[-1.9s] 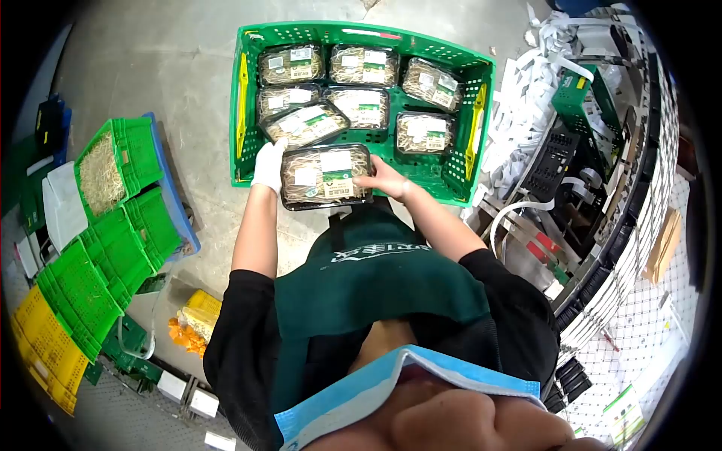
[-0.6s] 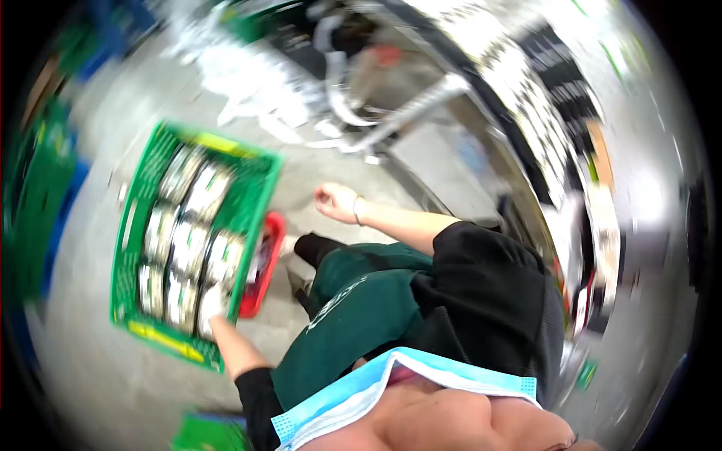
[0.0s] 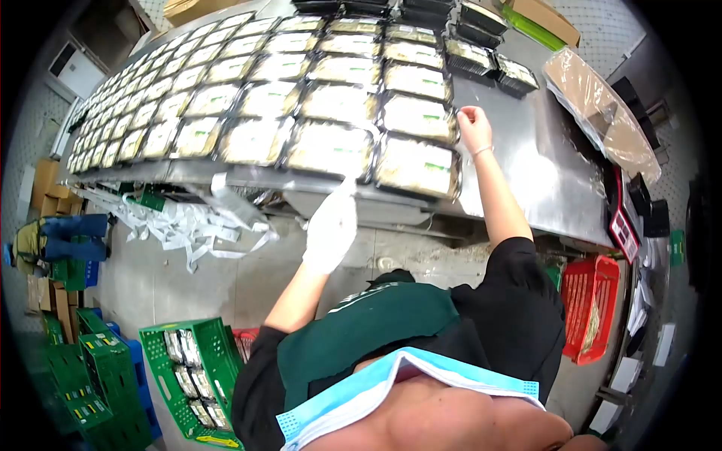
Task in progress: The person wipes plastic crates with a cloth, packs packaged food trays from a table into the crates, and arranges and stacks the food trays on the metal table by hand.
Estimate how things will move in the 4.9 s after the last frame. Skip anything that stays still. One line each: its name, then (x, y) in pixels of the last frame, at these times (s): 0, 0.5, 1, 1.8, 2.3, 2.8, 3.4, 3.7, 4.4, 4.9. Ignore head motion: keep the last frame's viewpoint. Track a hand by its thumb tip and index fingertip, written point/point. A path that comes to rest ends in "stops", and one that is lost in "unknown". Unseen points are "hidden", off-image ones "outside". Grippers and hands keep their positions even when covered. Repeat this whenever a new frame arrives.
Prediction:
black food tray: (417, 167) (459, 173) (362, 242) (207, 413) (209, 420) stops
black food tray: (417, 118) (440, 122) (349, 158) (195, 417) stops
black food tray: (415, 81) (407, 90) (452, 79) (198, 348) (205, 345) stops
black food tray: (413, 54) (409, 56) (446, 24) (174, 355) (203, 401) (205, 383) hidden hidden (211, 385) (211, 385)
black food tray: (329, 150) (329, 150) hidden hidden hidden hidden (344, 151) (371, 172) (174, 349) (185, 388)
black food tray: (338, 104) (338, 104) hidden hidden hidden hidden (336, 97) (363, 114) (140, 351) (165, 394)
black food tray: (344, 70) (344, 70) hidden hidden hidden hidden (348, 74) (354, 83) (194, 242) (170, 355)
black food tray: (350, 45) (350, 45) hidden hidden hidden hidden (344, 43) (356, 47) (145, 218) (155, 357)
left hand: (347, 208)/(345, 187) (431, 130)/(403, 117) (320, 200)/(308, 209) (196, 433)/(205, 435) (206, 424)/(201, 421) (195, 380)/(198, 382) (333, 110)/(315, 88) (342, 115)/(321, 110) (148, 372)/(157, 375) (170, 392)/(170, 403)
right hand: (455, 115)/(459, 113) (433, 62)/(438, 74) (487, 39)/(492, 42) (164, 344)/(167, 338) (193, 387)/(194, 382) (170, 306)/(172, 300) (370, 49)/(388, 54) (378, 62)/(385, 64) (159, 197)/(166, 190) (159, 347)/(155, 342)

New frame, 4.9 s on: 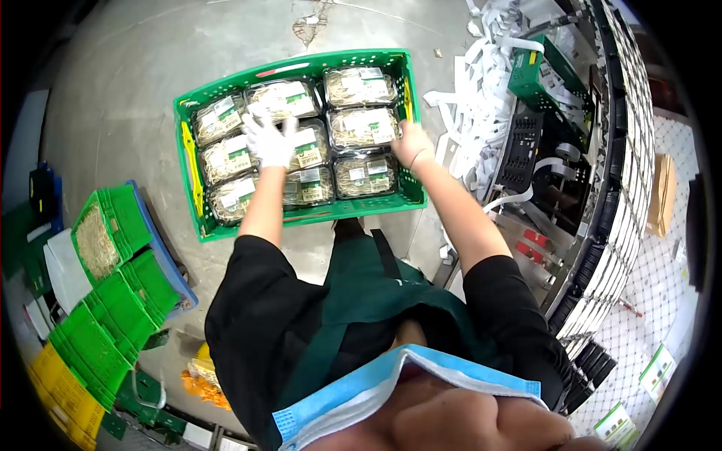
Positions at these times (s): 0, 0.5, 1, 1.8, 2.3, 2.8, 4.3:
black food tray: (363, 127) (377, 154) hidden hidden hidden hidden hidden
black food tray: (536, 404) (536, 404) (536, 404) (554, 385) (516, 409) (518, 399) (295, 183)
black food tray: (533, 398) (533, 398) (533, 398) (533, 398) (533, 398) (533, 397) (267, 122)
black food tray: (510, 418) (510, 418) (510, 418) (510, 418) (510, 418) (510, 416) (378, 118)
black food tray: hidden hidden (520, 450) (488, 431) (493, 429) (493, 418) (364, 175)
left hand: (292, 122)/(263, 112) (292, 113)/(267, 106) (516, 237)/(523, 220) (563, 367)/(558, 368) (520, 405)/(516, 401) (539, 394)/(540, 384) (245, 153)/(250, 160)
right hand: (396, 140)/(404, 129) (491, 276)/(496, 271) (512, 394)/(511, 393) (480, 437)/(473, 438) (480, 433)/(474, 436) (499, 426)/(496, 425) (409, 129)/(416, 137)

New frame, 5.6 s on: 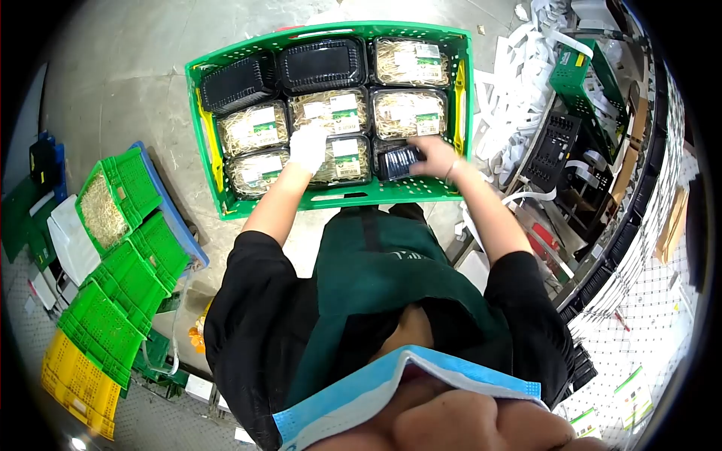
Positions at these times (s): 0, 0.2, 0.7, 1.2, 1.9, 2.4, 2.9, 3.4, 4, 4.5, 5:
black food tray: hidden hidden hidden (534, 371) (523, 369) (435, 305) (254, 183) (268, 177) (267, 179) (254, 185) (254, 185)
black food tray: hidden hidden hidden (552, 384) (547, 377) (463, 267) (248, 133) stops
black food tray: hidden hidden hidden (554, 354) (546, 371) (552, 345) (353, 151) (345, 166) (336, 179) stops
black food tray: hidden hidden hidden (564, 360) (563, 375) (583, 315) (348, 85) (347, 116) (327, 115) stops
left hand: (320, 140)/(320, 136) (328, 151)/(319, 126) (402, 173)/(400, 150) (549, 372)/(561, 372) (547, 369)/(544, 363) (453, 311)/(429, 313) (303, 163)/(293, 153) (274, 195)/(271, 157) (267, 195)/(262, 157) (324, 191)/(329, 173) (561, 261)/(567, 251)
right hand: (419, 168)/(414, 136) (419, 160)/(410, 148) (489, 229)/(493, 215) (546, 370)/(542, 371) (557, 385)/(554, 383) (587, 335)/(587, 333) (406, 148)/(395, 137) (381, 140)/(366, 98) (348, 204)/(336, 158) (346, 233)/(343, 211) (573, 332)/(573, 329)

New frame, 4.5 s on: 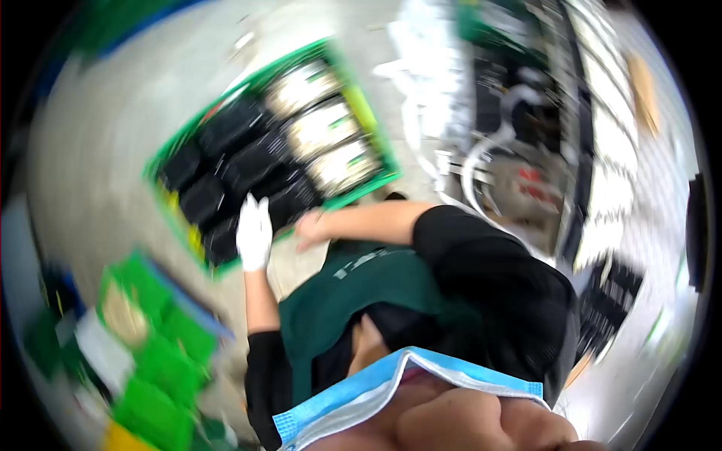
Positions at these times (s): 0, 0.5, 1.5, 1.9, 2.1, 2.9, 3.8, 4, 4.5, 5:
black food tray: (586, 250) (586, 250) (587, 275) (492, 227) (292, 133) (306, 116) (311, 116) (311, 116) (315, 124) outside
black food tray: (596, 241) (596, 241) (597, 251) (481, 141) (286, 71) (301, 71) (290, 83) (285, 81) (293, 83) (293, 83)
black food tray: (606, 270) (606, 270) (596, 294) (631, 274) (608, 213) (480, 45) (344, 170) (346, 172) (348, 165) (352, 164)
left hand: (265, 219)/(262, 204) (515, 175)/(517, 163) (604, 247)/(598, 244) (502, 177)/(484, 184) (342, 86)/(332, 91) (327, 126)/(324, 127) (366, 186)/(348, 160) (357, 180)/(350, 165) (337, 181)/(321, 147) (328, 173)/(316, 142)
right hand: (303, 248)/(295, 231) (588, 245)/(587, 242) (599, 294)/(597, 295) (615, 285)/(614, 285) (620, 255)/(619, 258) (528, 43)/(541, 47) (328, 89)/(300, 74) (315, 79)/(284, 60) (326, 87)/(316, 68) (356, 105)/(366, 95)

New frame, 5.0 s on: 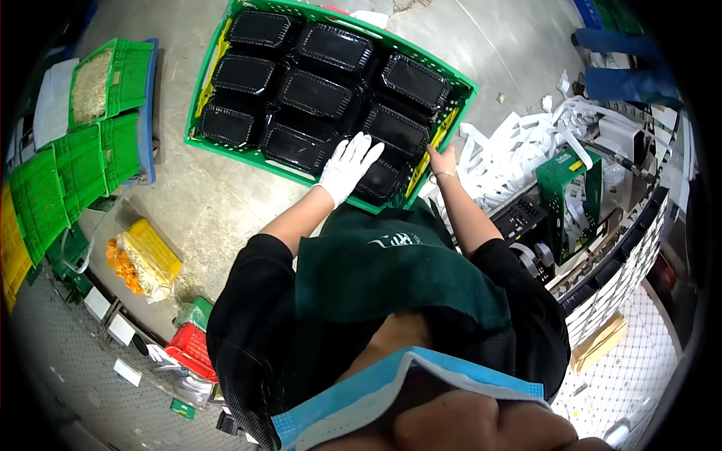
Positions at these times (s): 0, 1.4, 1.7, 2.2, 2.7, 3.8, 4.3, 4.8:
green plastic crate: (329, 106) outside hidden hidden hidden hidden hidden hidden
black food tray: (376, 177) (585, 18) (585, 18) (585, 18) (585, 18) hidden hidden hidden
left hand: (357, 171)/(378, 146) outside unknown

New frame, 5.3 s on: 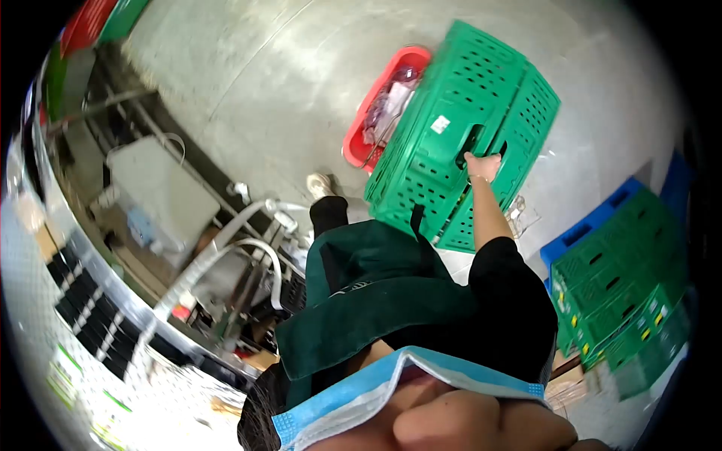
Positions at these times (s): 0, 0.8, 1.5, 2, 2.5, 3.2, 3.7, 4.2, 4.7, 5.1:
green plastic crate: (468, 135) (433, 153) (434, 141) (436, 156) (457, 180) (454, 167) stops
black food tray: hidden hidden hidden hidden hidden (199, 391) (190, 356) (232, 392) (444, 146) (429, 92)
black food tray: hidden hidden hidden hidden hidden (188, 395) (190, 380) (262, 420) (498, 136) (497, 98)
black food tray: hidden hidden hidden hidden hidden (164, 358) (172, 345) (156, 340) (389, 310) (446, 178)
black food tray: hidden hidden hidden hidden hidden (158, 368) (162, 363) (150, 366) (464, 348) (514, 184)
left hand: (289, 320)/(293, 324) (446, 141)/(442, 126) (440, 54)/(436, 51) (459, 51)/(441, 41) (459, 86)/(482, 73) (204, 402)/(206, 406) (202, 384)/(216, 384) (265, 420)/(272, 411) (503, 130)/(491, 116) (427, 112)/(420, 97)
right hand: (468, 153)/(499, 155) (473, 171)/(460, 167) (453, 188)/(464, 196) (446, 283)/(451, 286) (387, 295)/(394, 301) (146, 350)/(141, 345) (153, 345)/(153, 343) (142, 354)/(137, 345) (426, 347)/(418, 351) (454, 202)/(457, 217)

